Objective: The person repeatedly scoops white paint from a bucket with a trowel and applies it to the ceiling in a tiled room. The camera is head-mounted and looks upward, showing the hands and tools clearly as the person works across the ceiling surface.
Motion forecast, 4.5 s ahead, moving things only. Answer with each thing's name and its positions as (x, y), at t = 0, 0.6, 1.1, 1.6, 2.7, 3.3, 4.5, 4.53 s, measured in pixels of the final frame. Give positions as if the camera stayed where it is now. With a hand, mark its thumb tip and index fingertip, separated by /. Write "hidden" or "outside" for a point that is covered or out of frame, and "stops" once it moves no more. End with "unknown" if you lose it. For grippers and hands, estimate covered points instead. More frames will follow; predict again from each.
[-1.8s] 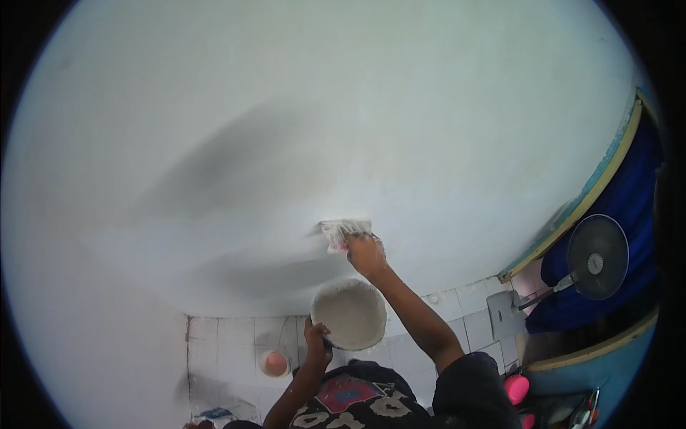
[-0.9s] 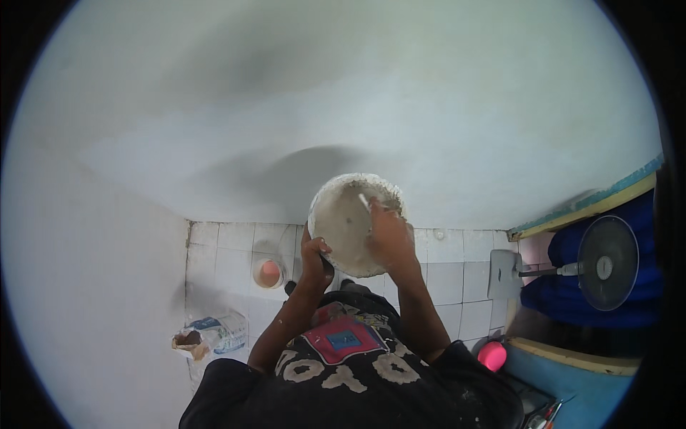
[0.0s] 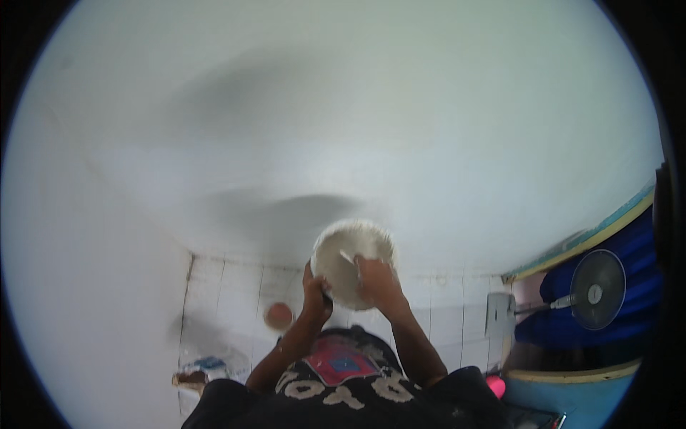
small bucket of white plaster: (352, 265) (323, 256) (308, 268) (306, 271) (319, 272) stops
flat red-and-white plastic trowel: (352, 261) outside outside outside outside hidden (353, 76) (367, 80)
left hand: (325, 283)/(321, 257) (292, 273)/(295, 248) (279, 282)/(283, 258) (280, 281)/(282, 258) (297, 281)/(296, 259) stops
right hand: (362, 281)/(359, 265) outside (377, 19)/outside outside outside unknown

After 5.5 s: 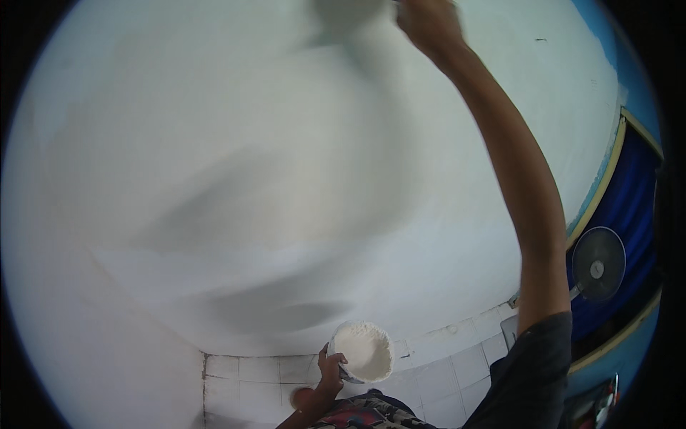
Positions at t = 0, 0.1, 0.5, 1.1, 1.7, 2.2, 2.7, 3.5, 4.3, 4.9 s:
small bucket of white plaster: (360, 352) (361, 352) (361, 354) (361, 350) (362, 351) (362, 350) (360, 354) (371, 349) (413, 329) (399, 336)
flat red-and-white plastic trowel: (344, 12) outside (391, 167) (377, 141) (483, 61) (461, 88) (432, 124) (385, 334) (468, 185) (442, 137)
left hand: (344, 360)/(333, 343) (344, 361)/(333, 344) (345, 363)/(329, 348) (345, 359)/(333, 344) (345, 356)/(333, 341) (344, 356)/(332, 340) (342, 361)/(330, 343) (352, 364)/(343, 344) (394, 344)/(384, 325) (382, 349)/(369, 331)
right hand: (413, 6)/outside (369, 6)/outside (412, 175)/(390, 151) (395, 147)/(383, 123) (484, 63)/(493, 63) (407, 4)/outside (443, 137)/(427, 116) (389, 346)/(389, 329) (467, 193)/(463, 171) (450, 161)/(440, 132)

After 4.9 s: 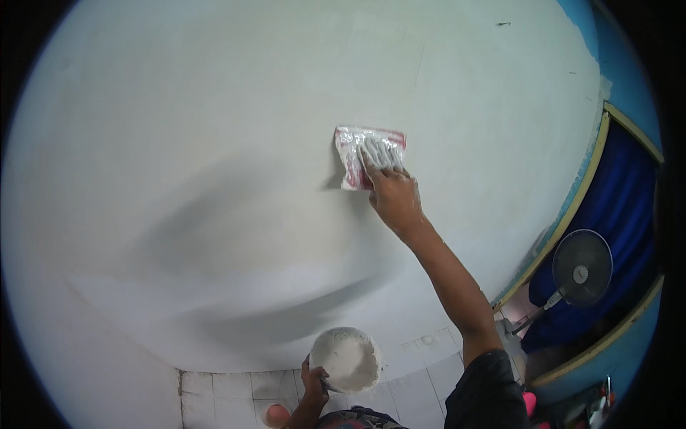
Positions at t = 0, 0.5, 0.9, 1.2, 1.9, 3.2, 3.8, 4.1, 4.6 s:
flat red-and-white plastic trowel: (369, 154) (342, 28) (483, 64) (333, 22) (298, 83) (334, 92) (443, 76) (311, 62) (320, 187)
right hand: (379, 181)/(365, 149) (354, 31)/(359, 29) (480, 64)/(484, 63) (364, 31)/(352, 15) (318, 102)/(319, 95) (350, 111)/(350, 100) (438, 86)/(442, 83) (328, 92)/(316, 79) (352, 194)/(329, 179)

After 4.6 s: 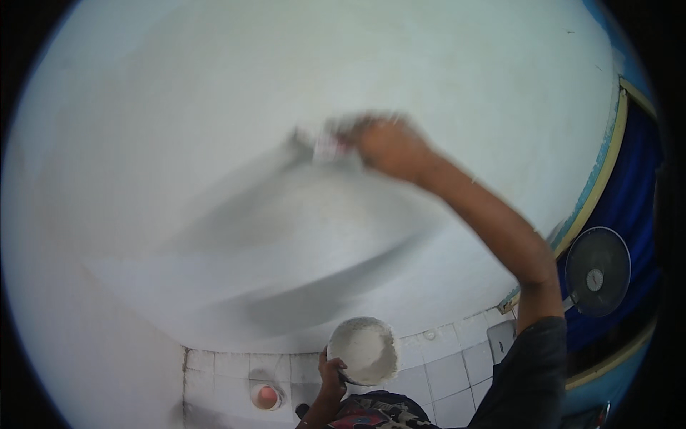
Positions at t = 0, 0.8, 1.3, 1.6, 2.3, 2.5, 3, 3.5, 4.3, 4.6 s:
small bucket of white plaster: (362, 351) (368, 346) (373, 340) (371, 343) (367, 345) (369, 341) (371, 347) (375, 352) (367, 348) (367, 349)
flat red-and-white plastic trowel: (332, 140) (377, 292) (370, 339) (378, 331) (374, 330) (418, 227) (457, 105) (448, 53) (433, 165) (402, 106)
left hand: (341, 366)/(332, 345) (344, 364)/(338, 340) (347, 361)/(347, 341) (346, 362)/(351, 347) (345, 366)/(339, 344) (345, 365)/(339, 342) (343, 363)/(344, 348) (349, 367)/(346, 346) (344, 363)/(335, 344) (345, 361)/(337, 343)
right hand: (367, 149)/(342, 132) (393, 299)/(382, 286) (384, 354)/(379, 339) (385, 351)/(384, 338) (387, 335)/(380, 324) (423, 239)/(422, 232) (469, 121)/(470, 109) (456, 73)/(446, 42) (433, 181)/(429, 150) (395, 147)/(392, 119)

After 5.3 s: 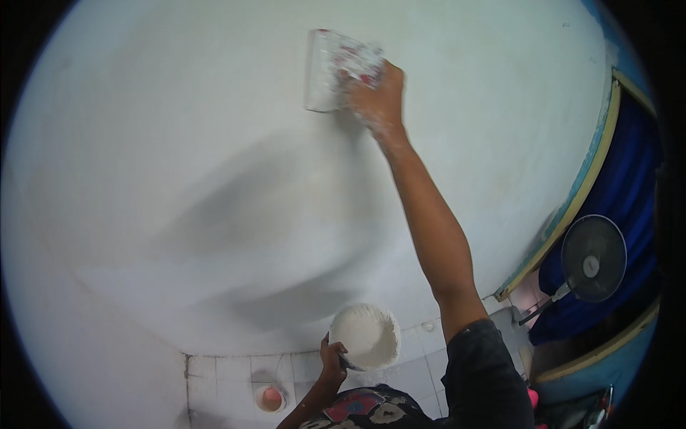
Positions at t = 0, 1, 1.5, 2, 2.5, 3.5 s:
small bucket of white plaster: (363, 338) (368, 337) (359, 338) (356, 342) (333, 352) (343, 349)
flat red-and-white plastic trowel: (339, 70) (354, 221) (339, 133) (360, 140) (301, 244) (308, 165)
left hand: (345, 349)/(335, 330) (349, 349)/(338, 332) (339, 350)/(329, 333) (336, 354)/(327, 336) (312, 361)/(304, 345) (326, 360)/(316, 344)
right hand: (357, 74)/(355, 66) (363, 236)/(353, 213) (352, 146)/(352, 136) (355, 168)/(362, 148) (308, 259)/(304, 240) (308, 194)/(306, 162)

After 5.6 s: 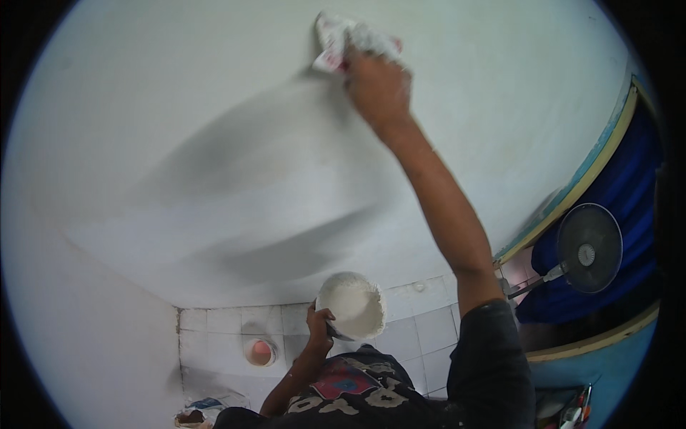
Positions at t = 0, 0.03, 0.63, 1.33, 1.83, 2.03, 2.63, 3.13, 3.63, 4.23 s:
small bucket of white plaster: (350, 307) (350, 307) (353, 297) (351, 293) (357, 290) (356, 294) (360, 296) (373, 300) (375, 307) (354, 293)
flat red-and-white plastic trowel: (352, 45) (344, 59) (372, 119) (374, 185) outside (329, 86) (419, 80) (360, 198) (371, 114) (353, 294)
left hand: (331, 316)/(321, 297) (331, 317)/(321, 298) (330, 313)/(321, 292) (327, 303)/(324, 289) (335, 302)/(327, 282) (337, 305)/(328, 286) (340, 309)/(332, 289) (352, 313)/(339, 294) (360, 325)/(344, 306) (336, 316)/(324, 292)
right hand: (375, 68)/(366, 38) (357, 87)/(348, 57) (379, 144)/(375, 110) (380, 203)/(371, 178) outside (328, 114)/(319, 87) (413, 117)/(416, 81) (371, 214)/(366, 185) (369, 137)/(363, 114) (368, 309)/(363, 289)

